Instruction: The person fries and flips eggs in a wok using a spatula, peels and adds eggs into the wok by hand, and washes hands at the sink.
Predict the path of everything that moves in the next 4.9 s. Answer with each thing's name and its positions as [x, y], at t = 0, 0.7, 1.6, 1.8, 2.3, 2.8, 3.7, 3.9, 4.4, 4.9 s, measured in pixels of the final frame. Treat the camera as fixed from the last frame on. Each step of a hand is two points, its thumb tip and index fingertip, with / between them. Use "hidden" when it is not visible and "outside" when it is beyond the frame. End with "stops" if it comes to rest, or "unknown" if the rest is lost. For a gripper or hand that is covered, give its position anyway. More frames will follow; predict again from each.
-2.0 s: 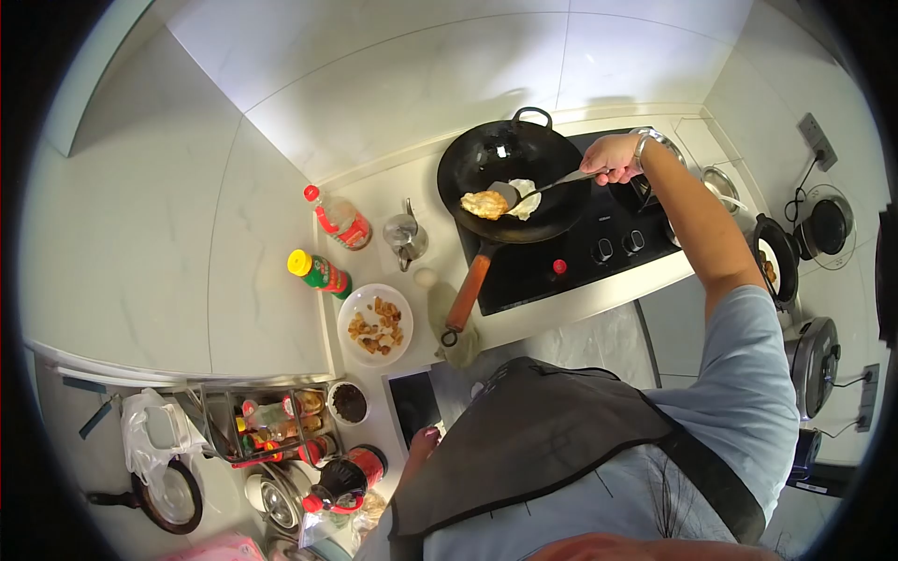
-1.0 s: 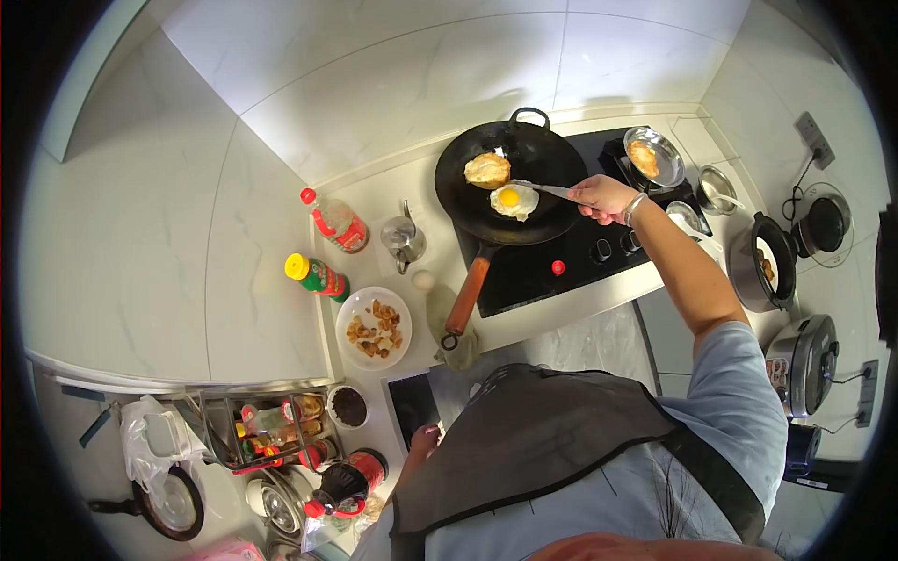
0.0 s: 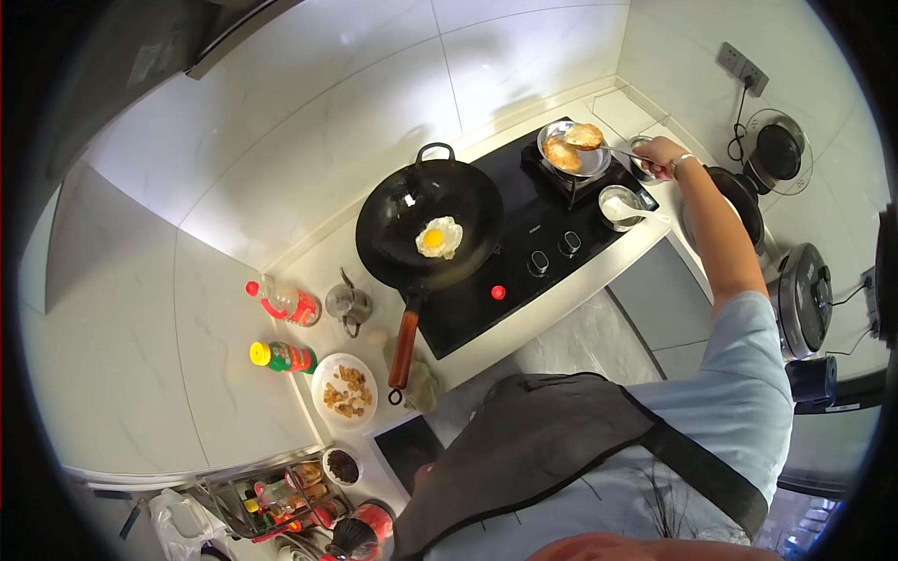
metal spatula: [617, 151] [654, 142] [476, 203] [473, 209] [453, 215] [474, 198] [483, 197] [474, 232] [456, 247] [449, 235]
golden-brown fried egg: [584, 136] [564, 152] stops
white fried egg: [439, 237] [439, 237] [439, 237] [439, 237] [439, 237] [439, 237] [439, 237] [439, 237] [422, 227] [420, 222]
left hand: [439, 463]/[440, 463] [451, 456]/[449, 455] [461, 471]/[460, 468] [460, 476]/[460, 474] [444, 471]/[447, 473] [451, 469]/[450, 468] [449, 473]/[450, 473] [448, 471]/[449, 470] [445, 473]/[446, 472] [439, 468]/[440, 467]
right hand: [632, 150]/[643, 162] [682, 133]/[691, 141] [494, 178]/[501, 167] [458, 180]/[465, 163] [443, 205]/[449, 185] [467, 167]/[474, 149] [482, 162]/[482, 149] [478, 207]/[481, 188] [490, 253]/[482, 244] [490, 248]/[487, 239]

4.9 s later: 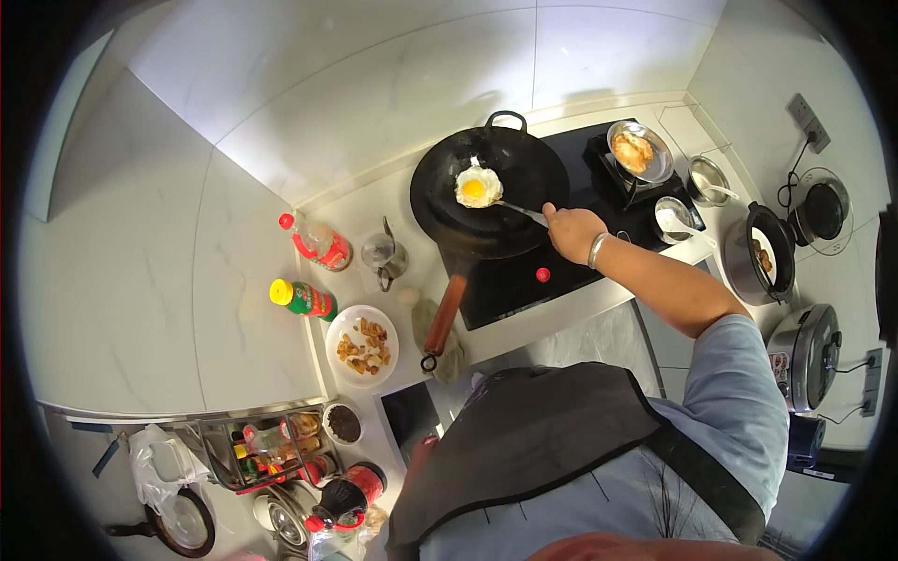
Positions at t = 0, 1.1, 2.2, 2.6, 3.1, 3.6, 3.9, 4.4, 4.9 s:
metal spatula: [511, 206] [524, 206] [514, 239] [514, 226] [502, 188] [535, 202] [556, 212] [557, 213] [549, 209]
white fried egg: [478, 187] [492, 204] stops
right hand: [556, 229]/[555, 219] [557, 222]/[553, 246] [587, 263]/[594, 240] [535, 270]/[546, 234] [537, 223]/[537, 205] [589, 244]/[583, 224] [607, 261]/[608, 238] [612, 262]/[615, 239] [604, 257]/[606, 241]

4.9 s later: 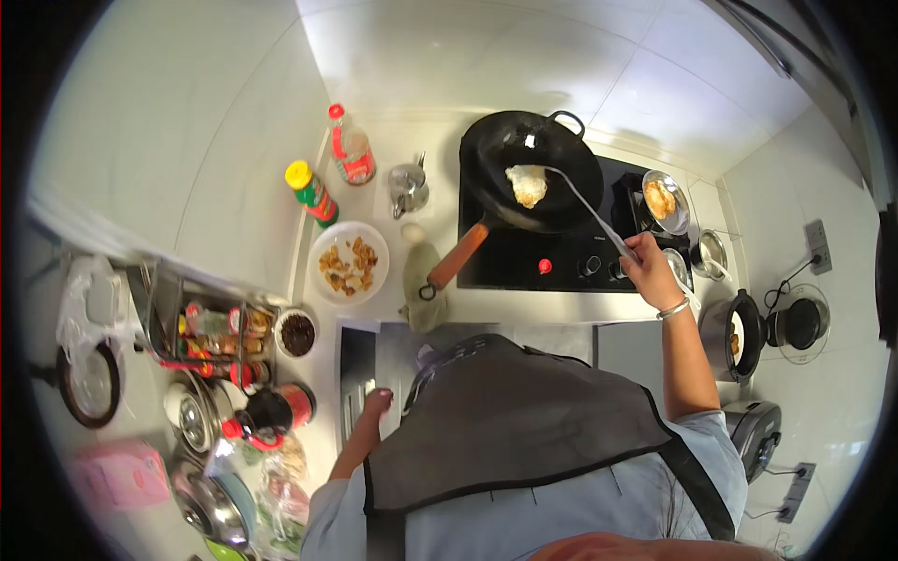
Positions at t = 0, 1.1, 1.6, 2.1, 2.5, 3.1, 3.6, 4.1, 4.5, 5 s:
metal spatula: [586, 205] [582, 200] [596, 215] [605, 205] [603, 192] [556, 188] [550, 188] [546, 173] [594, 177] [546, 221]
white fried egg: [526, 185] [526, 185] [526, 185] [526, 185] [526, 185] [526, 184] [525, 184] [526, 162] [526, 186] [529, 183]
left hand: [393, 397]/[392, 400] [428, 423]/[428, 424] [422, 329]/[420, 325] [434, 302]/[431, 294] [439, 298]/[432, 290] stops
right hand: [623, 260]/[629, 247] [623, 259]/[625, 248] [634, 273]/[634, 266] [648, 233]/[643, 224] [637, 167]/[652, 176] [569, 159]/[589, 158] [564, 169]/[585, 164] [570, 164]/[581, 161] [636, 152]/[664, 182] [579, 251]/[559, 266]

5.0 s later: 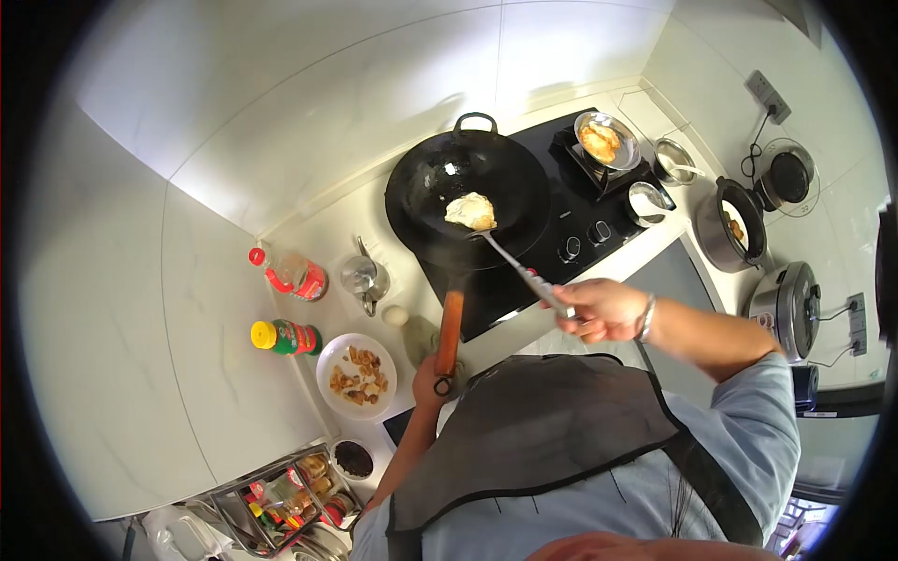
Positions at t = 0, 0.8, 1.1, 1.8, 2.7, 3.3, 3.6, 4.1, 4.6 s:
metal spatula: [509, 258] [474, 239] [476, 248] stops
white fried egg: [471, 212] [465, 175] stops
white egg (shell): [396, 316] hidden hidden [491, 356] [569, 314] [569, 318] [553, 318] [510, 219] [476, 193]
left hand: [455, 365]/[445, 357] [401, 328]/[395, 307] [398, 324]/[397, 305] [510, 367]/[504, 338] [494, 385]/[485, 361] [527, 376]/[524, 350] [579, 321]/[594, 284] [549, 237]/[553, 197] [490, 196]/[495, 171]
right hand: [559, 286]/[546, 310] [486, 312]/[480, 308] [489, 315]/[482, 313] [505, 355]/[496, 337] [584, 318]/[596, 297] [584, 318]/[585, 302] [604, 294]/[575, 296] [547, 217]/[522, 213] [487, 181]/[479, 192]

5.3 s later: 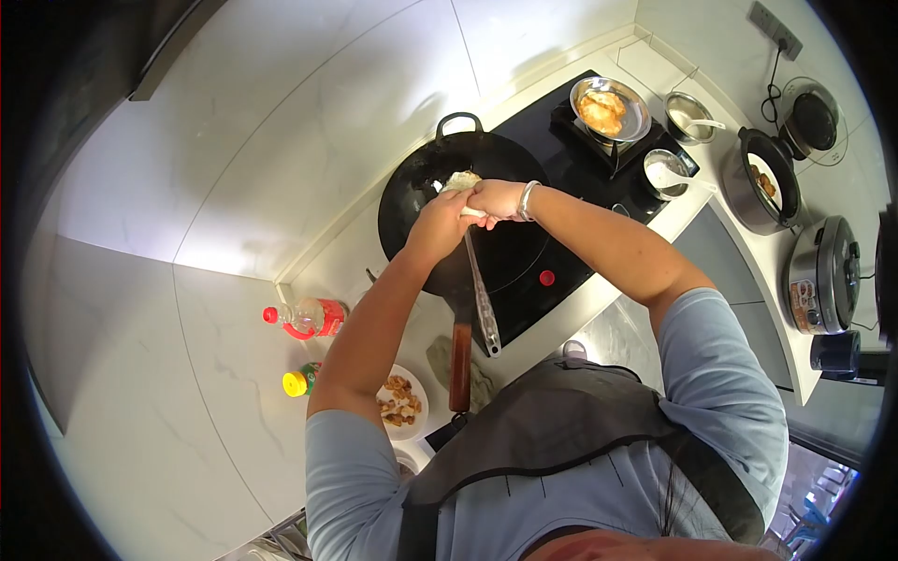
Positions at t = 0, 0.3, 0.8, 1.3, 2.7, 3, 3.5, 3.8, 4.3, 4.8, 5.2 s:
white egg (shell): [473, 209] [473, 208] [473, 207] [476, 208] [472, 205] [470, 202] [468, 202] [469, 197] [464, 192] [454, 181] [448, 179]
left hand: [478, 216]/[474, 191] [479, 215]/[473, 190] [480, 214]/[474, 189] [482, 215]/[478, 188] [479, 213]/[477, 190] [472, 210]/[474, 187] [471, 215]/[475, 190] [467, 212]/[471, 186] [460, 206]/[465, 178] [450, 202]/[455, 170] [446, 198]/[447, 166]
right hand: [467, 204]/[469, 219] [467, 205]/[470, 218] [469, 204]/[472, 216] [473, 205]/[475, 216] [473, 205]/[475, 215] [475, 207]/[477, 216] [478, 211]/[479, 192] [483, 208]/[470, 187] [486, 198]/[461, 174] [482, 189]/[451, 158] [479, 186]/[445, 152]

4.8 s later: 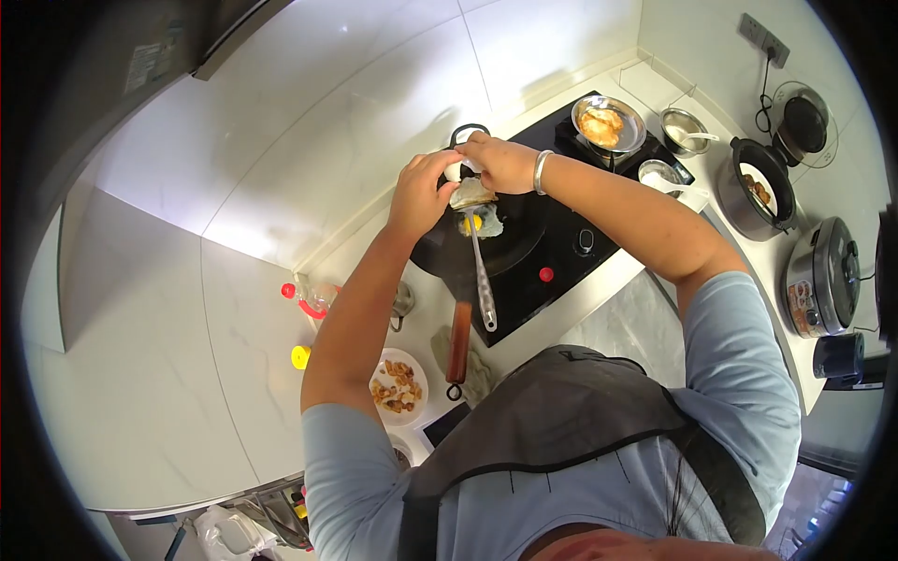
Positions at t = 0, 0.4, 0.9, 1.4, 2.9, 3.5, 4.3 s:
white egg (shell): [460, 168] [455, 165] [454, 163] [468, 163] [505, 514] outside hidden
left hand: [456, 185]/[460, 157] [453, 180]/[454, 153] [452, 179]/[451, 152] [465, 179]/[462, 149] [472, 513]/[480, 480] outside unknown
right hand: [483, 177]/[459, 151] [481, 174]/[454, 146] [478, 173]/[452, 145] [481, 174]/[463, 145] [518, 511]/[491, 511] outside unknown

